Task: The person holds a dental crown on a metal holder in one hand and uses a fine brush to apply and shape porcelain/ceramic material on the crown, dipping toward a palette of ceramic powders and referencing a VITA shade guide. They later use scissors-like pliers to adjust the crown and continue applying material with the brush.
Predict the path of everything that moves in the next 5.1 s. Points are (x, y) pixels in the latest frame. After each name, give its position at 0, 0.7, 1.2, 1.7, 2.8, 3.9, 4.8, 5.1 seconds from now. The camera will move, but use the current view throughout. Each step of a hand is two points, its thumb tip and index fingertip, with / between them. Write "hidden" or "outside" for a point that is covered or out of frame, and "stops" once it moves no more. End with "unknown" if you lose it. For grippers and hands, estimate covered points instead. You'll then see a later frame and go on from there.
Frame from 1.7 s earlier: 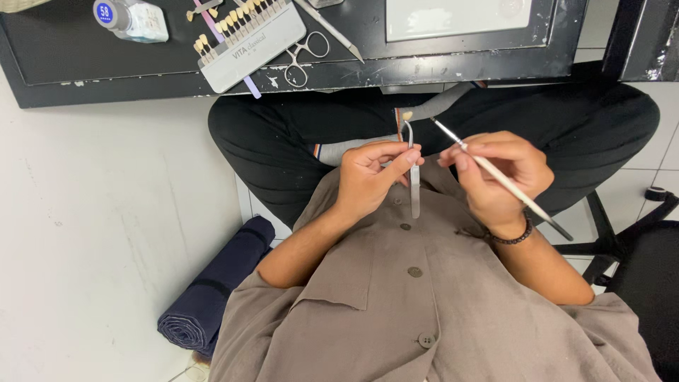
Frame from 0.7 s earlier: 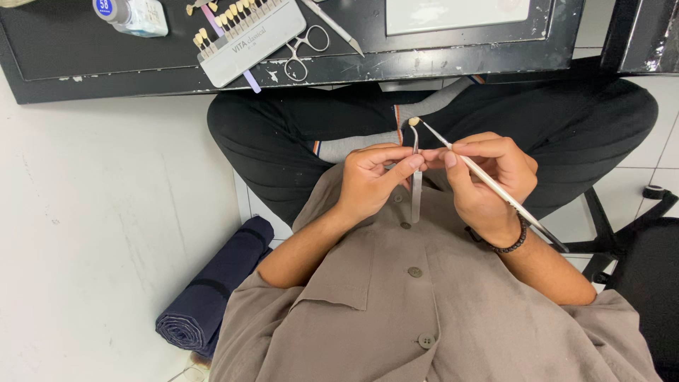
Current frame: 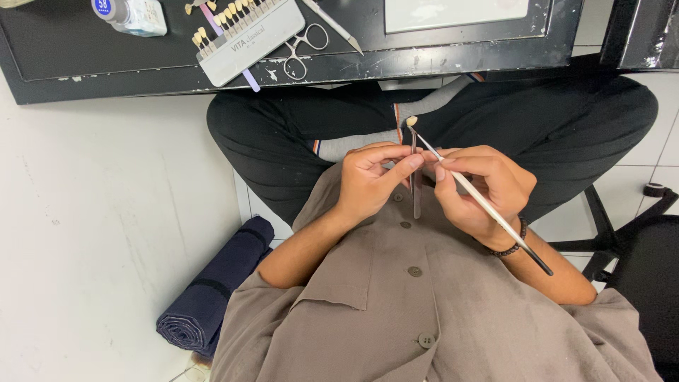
curved metal tweezers: (415, 174) (416, 173) (410, 154) (468, 108) outside outside stops
yellowish dental crown: (412, 121) (413, 123) (394, 101) (453, 61) outside outside stops
fine white-handled brush: (483, 202) (473, 205) (485, 183) (529, 168) outside (555, 96) (346, 7) (342, 5)
left hand: (415, 161)/(419, 153) (416, 160)/(421, 150) (407, 142)/(411, 129) (466, 103)/(468, 85) (390, 122)/(387, 102) (361, 120)/(359, 102) (329, 114)/(325, 101) (317, 114)/(312, 102)
right hand: (437, 163)/(450, 160) (431, 161)/(443, 156) (447, 161)/(451, 147) (468, 131)/(488, 122) outside (477, 68)/(481, 97) (366, 35)/(386, 11) (355, 41)/(369, 12)

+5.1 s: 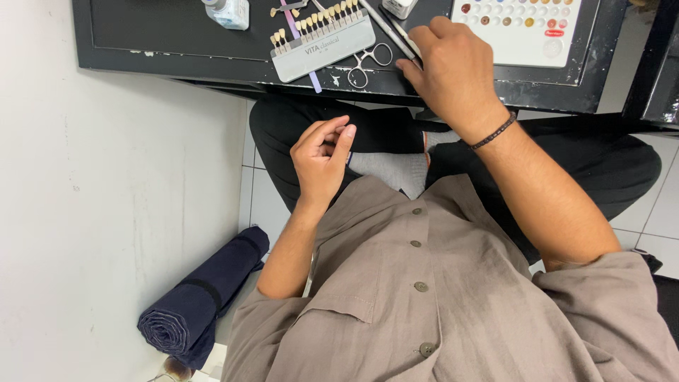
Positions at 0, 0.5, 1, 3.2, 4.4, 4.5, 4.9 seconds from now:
fine white-handled brush: (403, 35) (421, 58) stops
scissor-like steel forceps: (353, 54) (372, 68) (382, 108) (514, 143) (493, 139) (494, 138) (504, 139)
ivory dental crown: hidden hidden hidden outside outside outside (656, 128)
left hand: (352, 129)/(348, 117) (302, 81)/(286, 63) (327, 79)/(320, 61) (485, 140)/(500, 140) (468, 137)/(484, 135) (469, 137)/(485, 135) (478, 136)/(499, 133)
right hand: (397, 71)/(415, 49) (384, 109)/(383, 94) (390, 149)/(406, 148) outside outside outside (640, 124)/(676, 127)

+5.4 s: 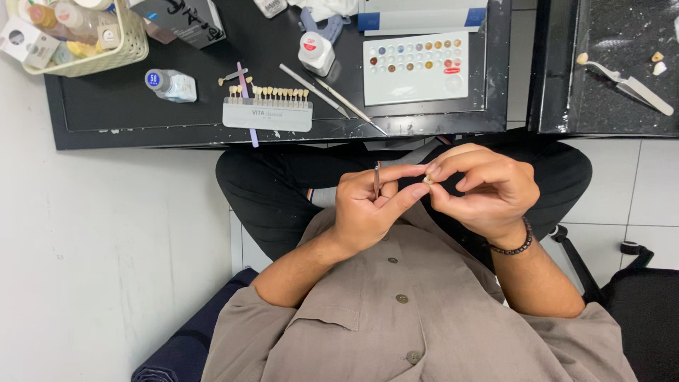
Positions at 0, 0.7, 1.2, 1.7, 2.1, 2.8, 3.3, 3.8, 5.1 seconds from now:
scissor-like steel forceps: (378, 183) (341, 166) (349, 181) (409, 156) (390, 170) (388, 194) (396, 203) (388, 189) (390, 236)
ivory dental crown: (428, 180) (368, 146) (364, 142) (375, 188) (378, 211) (379, 227) (354, 222) (377, 233) (344, 199)
left hand: (422, 188)/(420, 168) (367, 154)/(378, 147) (360, 148)/(368, 139) (373, 187)/(371, 180) (377, 226)/(380, 211) (376, 233)/(377, 223) (358, 226)/(357, 218) (377, 236)/(375, 231) (343, 201)/(349, 195)
right hand: (426, 181)/(465, 179) (376, 202)/(385, 178) (365, 221)/(372, 173) (402, 200)/(396, 173) (386, 212)/(379, 194) (396, 230)/(386, 206) (406, 238)/(394, 207) (385, 230)/(379, 196) (415, 279)/(395, 240)

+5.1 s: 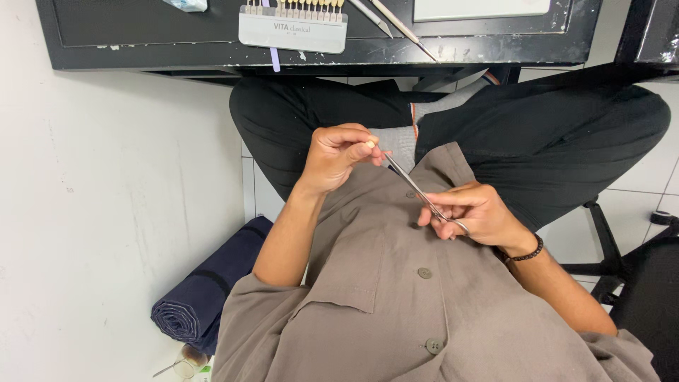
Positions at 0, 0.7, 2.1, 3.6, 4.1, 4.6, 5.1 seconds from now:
scissor-like steel forceps: (416, 188) (426, 180) (410, 166) (412, 172) (429, 183) (435, 181) (433, 178)
ivory dental crown: (370, 144) (376, 141) (386, 131) (389, 135) (377, 140) (382, 154) (391, 162)
left hand: (368, 147)/(375, 140) (371, 141)/(382, 135) (379, 137)/(388, 129) (384, 140)/(391, 132) (372, 142)/(381, 135) (384, 160)/(387, 148) (391, 164)/(391, 152)
right hand: (440, 234)/(422, 193) (455, 222)/(426, 185) (440, 200)/(408, 187) (418, 209)/(415, 202) (471, 222)/(438, 222) (491, 212)/(443, 225) (474, 208)/(449, 217)

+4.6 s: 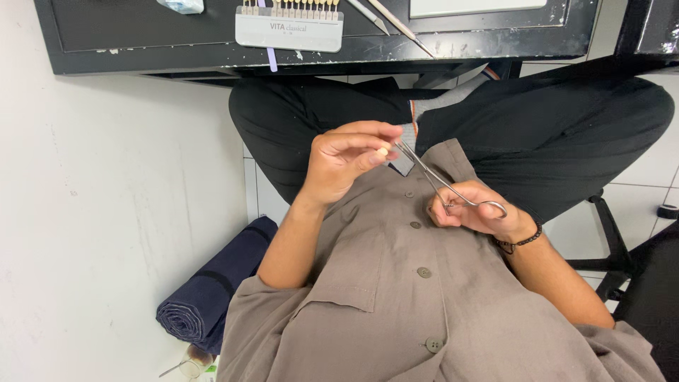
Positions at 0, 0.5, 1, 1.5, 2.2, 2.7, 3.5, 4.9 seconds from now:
scissor-like steel forceps: (436, 178) (434, 175) (428, 190) (427, 190) (422, 186) (422, 187) stops
left hand: (384, 158)/(386, 146) (391, 162)/(390, 150) (378, 156)/(383, 147) (379, 156)/(386, 147) (378, 152)/(385, 143) (378, 152)/(387, 143) (378, 148)/(386, 140) (391, 164)/(395, 129)
right hand: (492, 209)/(445, 222) (476, 205)/(451, 214) (477, 228)/(450, 226) (460, 228)/(439, 222) (445, 227)/(433, 219) (449, 227)/(432, 220) (457, 217)/(432, 217) (479, 210)/(434, 230)

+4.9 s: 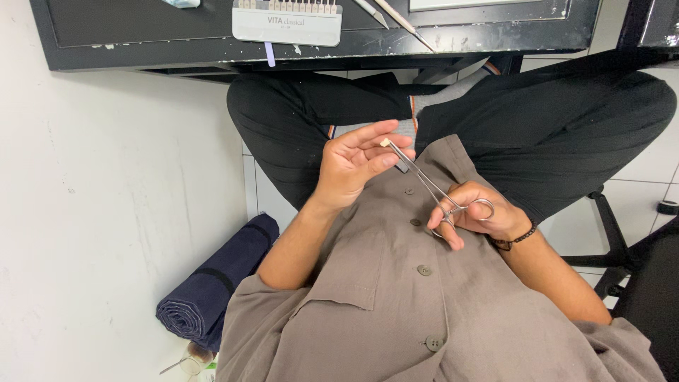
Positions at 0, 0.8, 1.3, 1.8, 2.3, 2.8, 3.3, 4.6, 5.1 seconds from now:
scissor-like steel forceps: (428, 183) (411, 163) (404, 150) (404, 146) (391, 166) (418, 187) (416, 172) (406, 128) (416, 130)
ivory dental crown: (385, 142) (390, 119) (389, 122) (386, 130) (377, 115) (409, 143) (403, 121) (416, 139) (425, 158)
left hand: (390, 160)/(395, 125) (401, 153)/(415, 131) (403, 143)/(414, 126) (395, 144)/(407, 135) (384, 152)/(399, 148) (417, 179)/(423, 162) (415, 162)/(419, 146) (410, 141)/(417, 121) (416, 155)/(430, 136)
right hand: (479, 206)/(433, 226) (418, 208)/(413, 186) (411, 186)/(422, 147) (424, 168)/(433, 148) (412, 213)/(420, 196) (431, 177)/(423, 176) (430, 202)/(420, 184) (404, 149)/(407, 146) (404, 149)/(402, 141)

